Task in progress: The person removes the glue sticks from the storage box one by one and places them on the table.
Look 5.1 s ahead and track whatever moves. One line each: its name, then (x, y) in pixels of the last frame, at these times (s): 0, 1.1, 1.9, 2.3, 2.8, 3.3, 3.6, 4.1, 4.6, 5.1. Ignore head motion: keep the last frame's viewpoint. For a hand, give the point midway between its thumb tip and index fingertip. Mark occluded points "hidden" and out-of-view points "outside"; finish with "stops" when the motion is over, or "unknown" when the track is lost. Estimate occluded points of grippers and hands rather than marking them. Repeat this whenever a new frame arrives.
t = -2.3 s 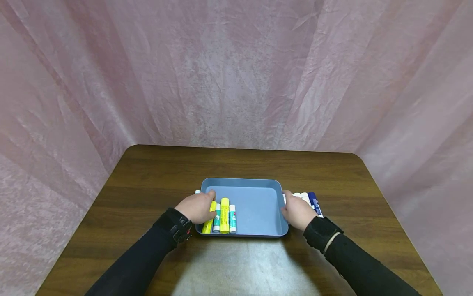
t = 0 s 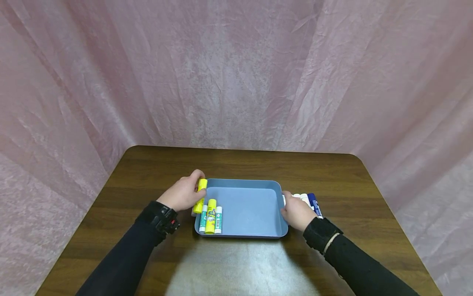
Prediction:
yellow glue stick: (200, 196) (190, 193) (187, 199) stops
left hand: (203, 185) (192, 183) (190, 187) stops

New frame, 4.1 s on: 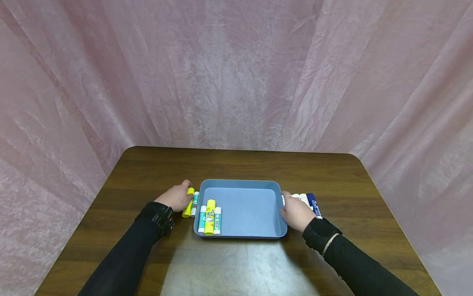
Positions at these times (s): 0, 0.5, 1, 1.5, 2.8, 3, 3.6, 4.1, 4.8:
left hand: (191, 190) (191, 190) (190, 190) (188, 188) (204, 208) (203, 208) (206, 209) (209, 211) (212, 213)

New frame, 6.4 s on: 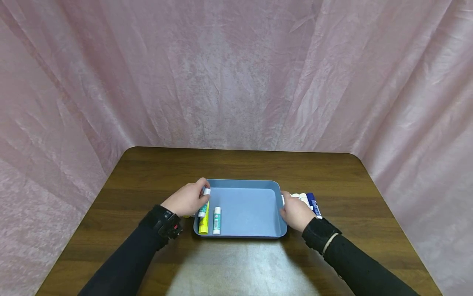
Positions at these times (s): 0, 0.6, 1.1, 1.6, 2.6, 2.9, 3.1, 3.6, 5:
white and green glue stick: (205, 203) (198, 193) (194, 191) (191, 190) (184, 192) (183, 193) (182, 194) (181, 196) (183, 202)
left hand: (208, 192) (201, 184) (196, 182) (193, 180) (187, 182) (185, 183) (184, 184) (184, 185) (185, 192)

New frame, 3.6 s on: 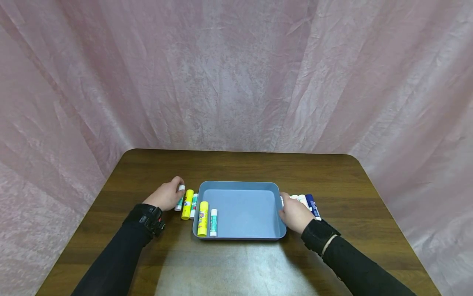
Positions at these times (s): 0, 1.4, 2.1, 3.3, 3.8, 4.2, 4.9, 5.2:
left hand: (183, 187) (184, 194) (185, 194) (184, 193) (184, 190) (189, 186) (204, 192) (206, 199)

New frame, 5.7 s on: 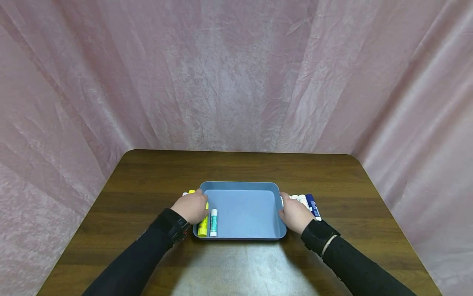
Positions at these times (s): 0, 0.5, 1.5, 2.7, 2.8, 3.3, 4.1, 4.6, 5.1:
yellow glue stick: (203, 220) (205, 221) (205, 223) (208, 225) (208, 225) (207, 224) (207, 221) (207, 211) (205, 202)
left hand: (206, 208) (206, 209) (207, 211) (211, 213) (211, 213) (212, 214) (213, 209) (211, 198) (210, 190)

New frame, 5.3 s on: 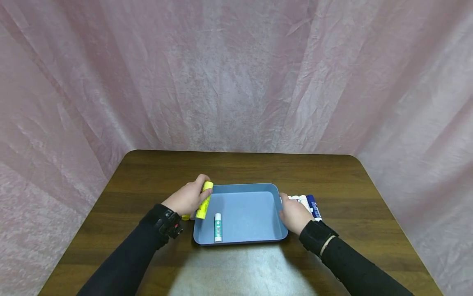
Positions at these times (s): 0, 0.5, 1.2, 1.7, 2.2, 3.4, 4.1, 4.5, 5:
yellow glue stick: (205, 200) (198, 195) (185, 192) (177, 191) (174, 193) (172, 200) (175, 202) stops
left hand: (209, 187) (203, 182) (189, 177) (181, 177) (178, 178) (177, 186) (179, 190) stops

